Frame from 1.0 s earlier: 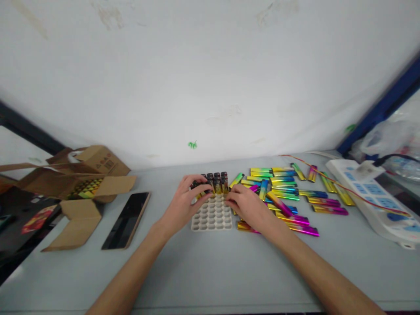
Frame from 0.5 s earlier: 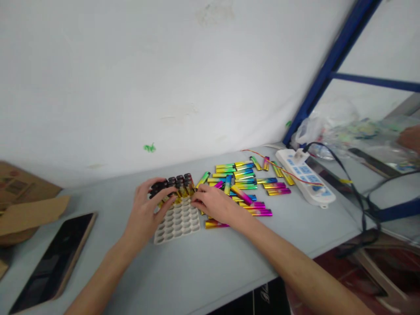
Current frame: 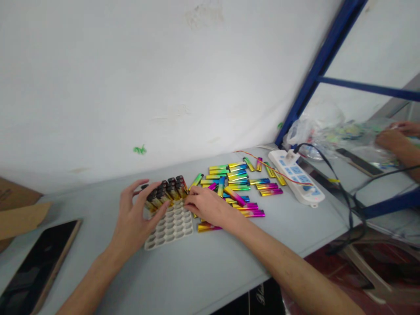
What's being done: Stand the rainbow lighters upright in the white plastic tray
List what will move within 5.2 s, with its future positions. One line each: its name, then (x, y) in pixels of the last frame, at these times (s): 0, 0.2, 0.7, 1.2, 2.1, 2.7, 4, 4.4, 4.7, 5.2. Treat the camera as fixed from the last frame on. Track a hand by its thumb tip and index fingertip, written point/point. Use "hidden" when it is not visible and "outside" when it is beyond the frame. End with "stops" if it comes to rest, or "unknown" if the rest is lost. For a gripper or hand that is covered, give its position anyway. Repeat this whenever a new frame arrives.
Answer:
rainbow lighter: (237, 164) (237, 164) (237, 164) (232, 160) (173, 209) (161, 220) (158, 201) (172, 199) (173, 198) (174, 196)
left hand: (167, 202)/(161, 182) (164, 200)/(153, 178) (166, 199)/(146, 177) (133, 203)/(123, 188) (179, 218)/(176, 213) (167, 211)/(170, 219) (165, 204)/(167, 195) (172, 200)/(173, 195) (171, 200)/(174, 192) (168, 206)/(156, 180)
right hand: (184, 207)/(187, 209) (184, 206)/(188, 208) (232, 160)/(229, 161) (235, 161)/(236, 160) (204, 180)/(205, 179) (204, 188)/(200, 187) (205, 188)/(201, 190) (205, 187)/(202, 189) (206, 187)/(202, 189) (218, 172)/(216, 172)

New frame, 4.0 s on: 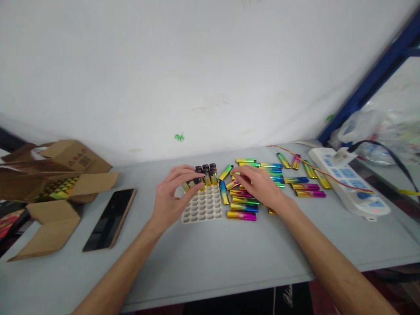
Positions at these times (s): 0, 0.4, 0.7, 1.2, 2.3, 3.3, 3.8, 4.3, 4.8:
rainbow lighter: (196, 181) (205, 182) stops
left hand: (202, 184)/(204, 177) (205, 183)/(207, 179) (205, 183)/(207, 177) (201, 188)/(193, 164) stops
right hand: (236, 177)/(232, 178) (237, 176)/(233, 178) (238, 176)/(233, 177) (251, 163)/(248, 163) (256, 171)/(258, 169) (298, 146)/(290, 143) (286, 205)/(281, 194) (300, 186)/(293, 178) (317, 185)/(315, 184)

